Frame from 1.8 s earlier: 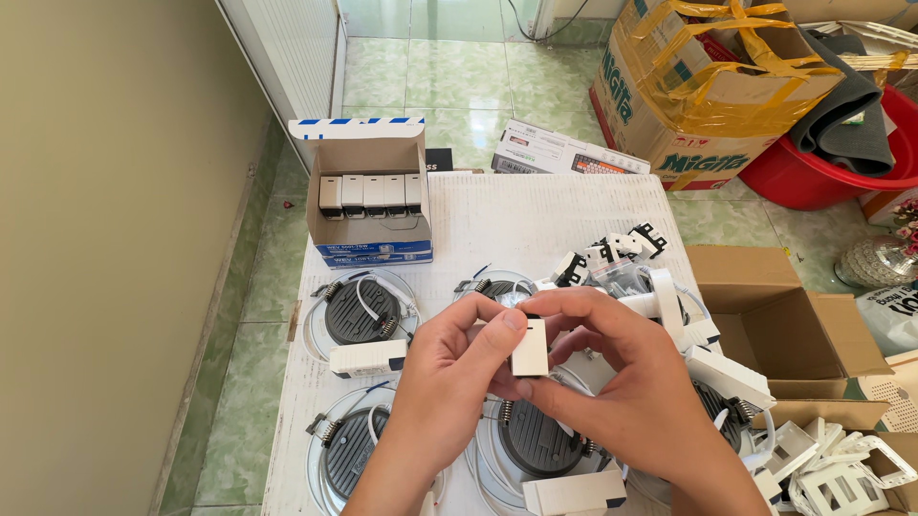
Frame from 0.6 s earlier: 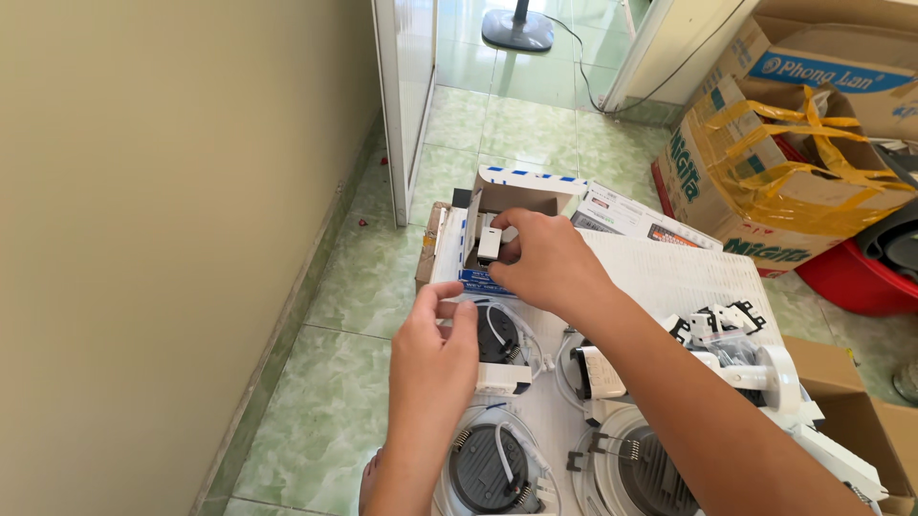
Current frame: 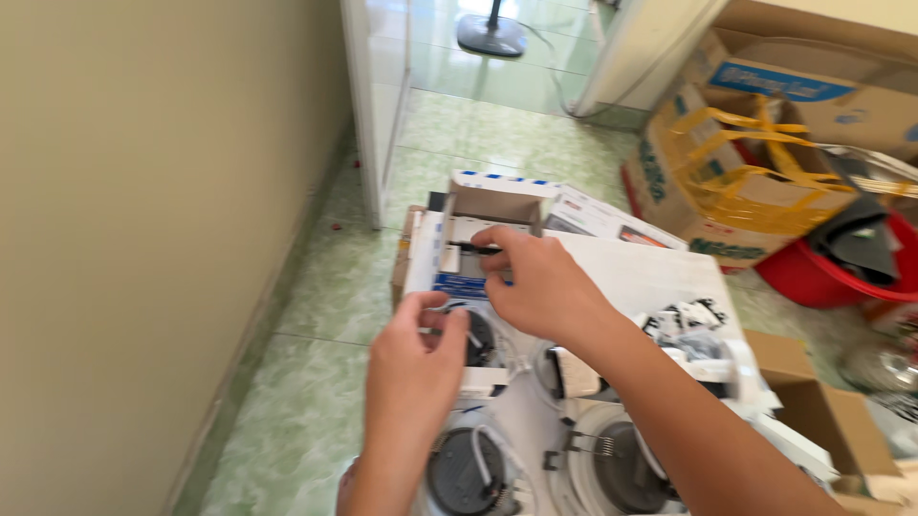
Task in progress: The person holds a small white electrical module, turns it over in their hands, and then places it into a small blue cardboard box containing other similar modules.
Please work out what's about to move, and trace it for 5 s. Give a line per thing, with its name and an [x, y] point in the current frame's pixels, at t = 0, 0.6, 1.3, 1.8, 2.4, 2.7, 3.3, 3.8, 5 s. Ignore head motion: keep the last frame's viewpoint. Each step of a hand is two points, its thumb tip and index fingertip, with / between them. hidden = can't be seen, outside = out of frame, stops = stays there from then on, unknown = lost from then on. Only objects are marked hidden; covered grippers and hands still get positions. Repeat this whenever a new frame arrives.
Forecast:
white and black switch module: [706, 314] [705, 311] [671, 367] [659, 394] [667, 386] [665, 390] [672, 389] [653, 391] [662, 390]
left hand: [462, 313]/[454, 305] [518, 323]/[522, 329] [659, 424]/[644, 337] [672, 424]/[672, 360] [683, 418]/[672, 350] [676, 423]/[671, 352] [667, 401]/[654, 369] [660, 407]/[645, 366] [675, 422]/[660, 365]
right hand: [505, 278]/[475, 245] [698, 333]/[687, 293] [674, 399]/[661, 336] [655, 423]/[639, 362] [662, 419]/[646, 366] [659, 421]/[640, 369] [653, 421]/[656, 367] [669, 407]/[639, 387] [662, 406]/[645, 372]

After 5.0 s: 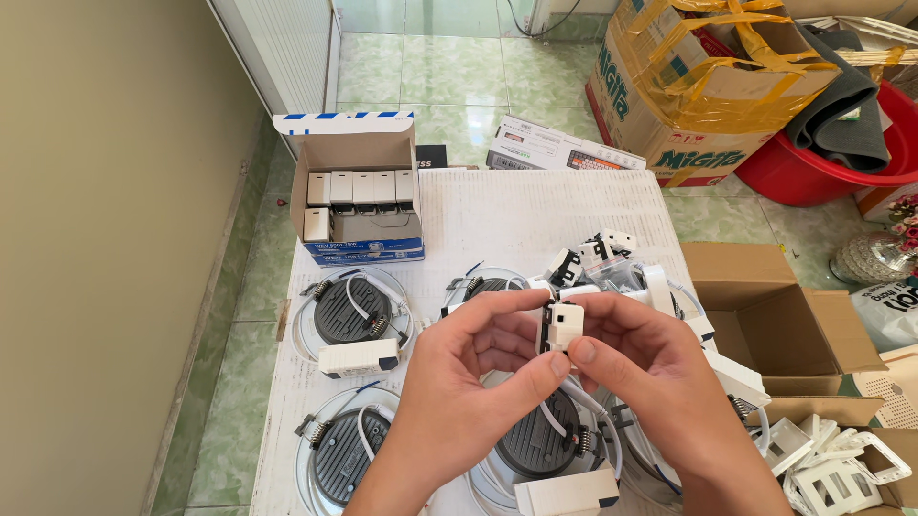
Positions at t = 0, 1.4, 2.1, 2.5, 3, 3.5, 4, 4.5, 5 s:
white and black switch module: [562, 328] [558, 326] [556, 334] [546, 332] [544, 328] [549, 329] stops
left hand: [565, 364]/[554, 301] [548, 352]/[543, 290] [557, 358]/[550, 305] [550, 348]/[528, 318] [535, 339]/[520, 308] [534, 341]/[524, 315] [547, 354]/[527, 308] [548, 351]/[541, 328] [542, 344]/[527, 320]
right hand: [573, 343]/[561, 308] [561, 356]/[561, 312] [547, 365]/[554, 299] [543, 363]/[552, 301] [538, 368]/[549, 296] [542, 368]/[559, 300] [538, 365]/[545, 293] [541, 363]/[563, 302] [533, 367]/[541, 295]

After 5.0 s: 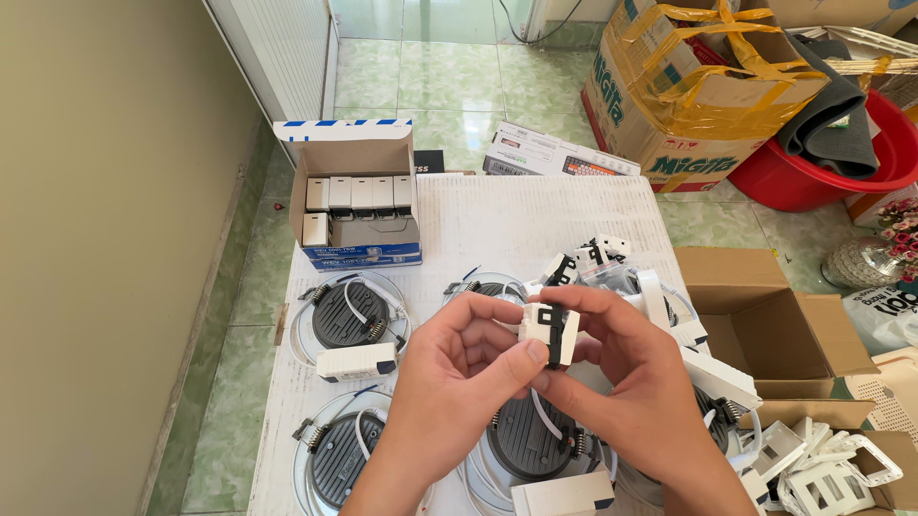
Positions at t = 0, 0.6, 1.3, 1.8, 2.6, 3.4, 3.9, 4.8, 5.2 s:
white and black switch module: [549, 334] [555, 339] [532, 354] [542, 342] [536, 346] [457, 306] [357, 215] [339, 229] [339, 229]
left hand: [540, 348]/[525, 323] [538, 350]/[533, 334] [525, 330]/[527, 345] [539, 355]/[529, 339] [538, 364]/[526, 341] [409, 282]/[403, 269] [302, 276]/[306, 267] [329, 281]/[337, 282] [387, 285]/[391, 286]
right hand: [531, 371]/[539, 299] [532, 379]/[547, 305] [509, 389]/[511, 316] [522, 373]/[522, 306] [520, 374]/[516, 310] [462, 346]/[458, 278] [364, 244]/[365, 195] [554, 222]/[538, 214] [585, 276]/[553, 253]

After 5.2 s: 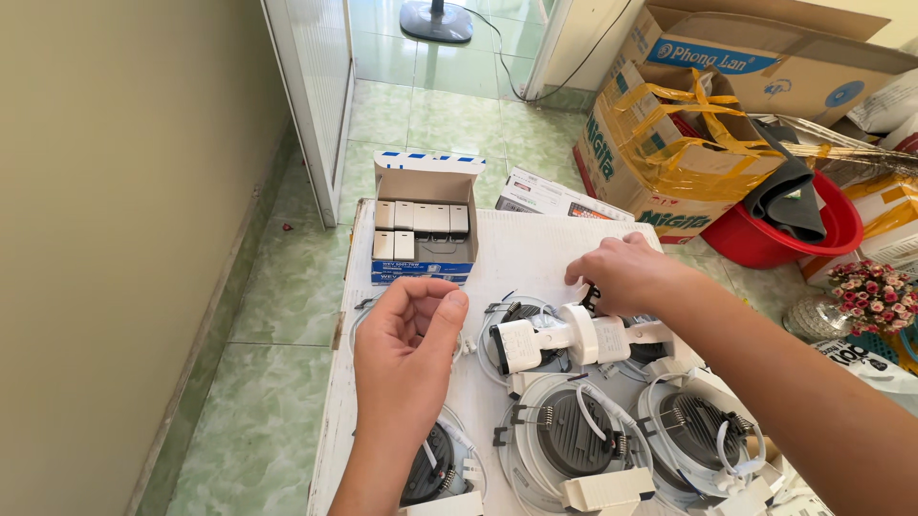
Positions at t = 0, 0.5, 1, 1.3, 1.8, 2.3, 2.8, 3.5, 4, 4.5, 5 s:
white and black switch module: [592, 295] [567, 286] [583, 277] [576, 334] [588, 338] [606, 340] [603, 339] [600, 353] [603, 344] stops
left hand: [458, 297]/[460, 299] [465, 300]/[466, 302] [521, 324]/[522, 328] [575, 355]/[556, 321] [573, 351]/[572, 309] [594, 364]/[592, 311] [592, 361]/[583, 317] [610, 377]/[608, 329] [599, 365]/[585, 324] [608, 373]/[590, 318] [604, 371]/[588, 317]
right hand: [601, 308]/[571, 286] [565, 303]/[576, 280] [566, 304]/[586, 283] [569, 360]/[580, 324] [588, 372]/[580, 315] [602, 371]/[585, 334] [595, 374]/[597, 321] [605, 368]/[587, 341] [596, 378]/[597, 328] [613, 368]/[591, 332] [605, 372]/[599, 331]

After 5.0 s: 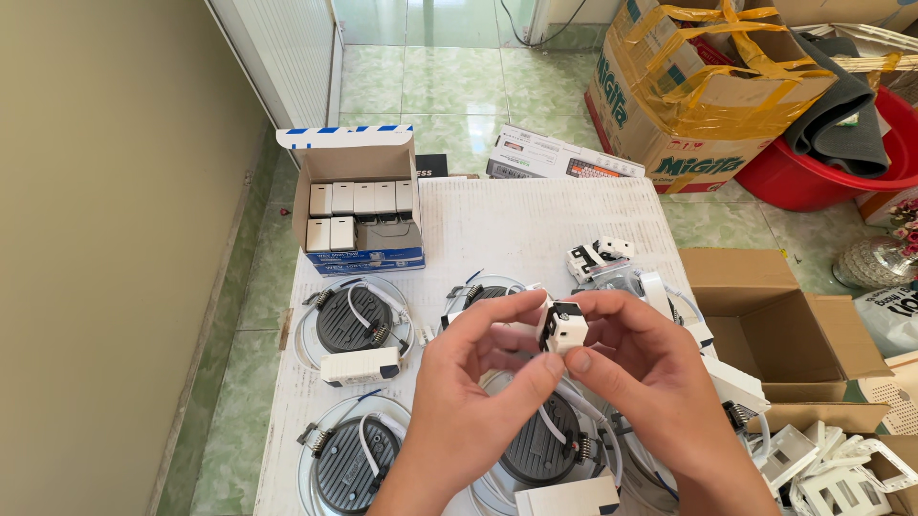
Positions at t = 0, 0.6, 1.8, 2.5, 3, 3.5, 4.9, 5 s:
white and black switch module: [562, 328] [556, 332] [560, 339] [545, 334] stops
left hand: [558, 359]/[544, 296] [558, 361]/[544, 299] [556, 368]/[546, 303] [543, 351]/[536, 301] [534, 350]/[540, 302] [546, 350]/[525, 307] [535, 349]/[526, 321] [537, 349]/[525, 320]
right hand: [574, 355]/[568, 308] [577, 351]/[557, 314] [549, 374]/[554, 304] [542, 369]/[559, 295] [536, 378]/[558, 305] [544, 367]/[558, 306] [531, 373]/[547, 297] [532, 375]/[548, 299]

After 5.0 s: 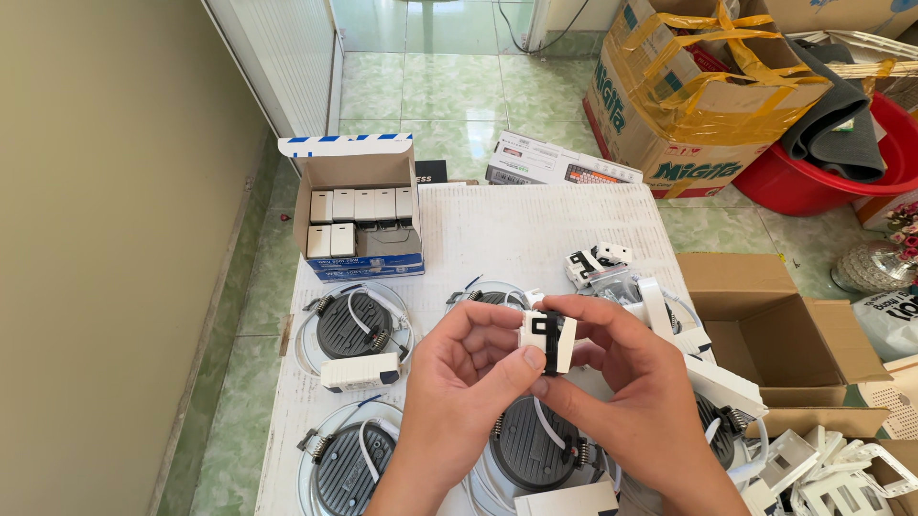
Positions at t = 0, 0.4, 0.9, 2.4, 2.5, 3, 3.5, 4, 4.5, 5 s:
white and black switch module: [548, 341] [552, 343] [546, 346] [540, 346] [539, 345] [526, 352] [358, 229] [354, 233] [355, 237] [335, 238]
left hand: [537, 355]/[525, 326] [535, 350]/[531, 331] [513, 337]/[532, 328] [543, 362]/[537, 336] [541, 362]/[537, 340] [545, 374]/[525, 341] [315, 284]/[325, 293] [317, 285]/[319, 293] [330, 285]/[333, 294] [341, 284]/[346, 295]
right hand: [532, 380]/[548, 304] [533, 384]/[553, 313] [530, 389]/[544, 312] [528, 379]/[537, 312] [527, 381]/[536, 311] [559, 387]/[552, 322] [390, 255]/[382, 205] [385, 253]/[384, 225] [382, 258]/[380, 213] [480, 204]/[472, 201]

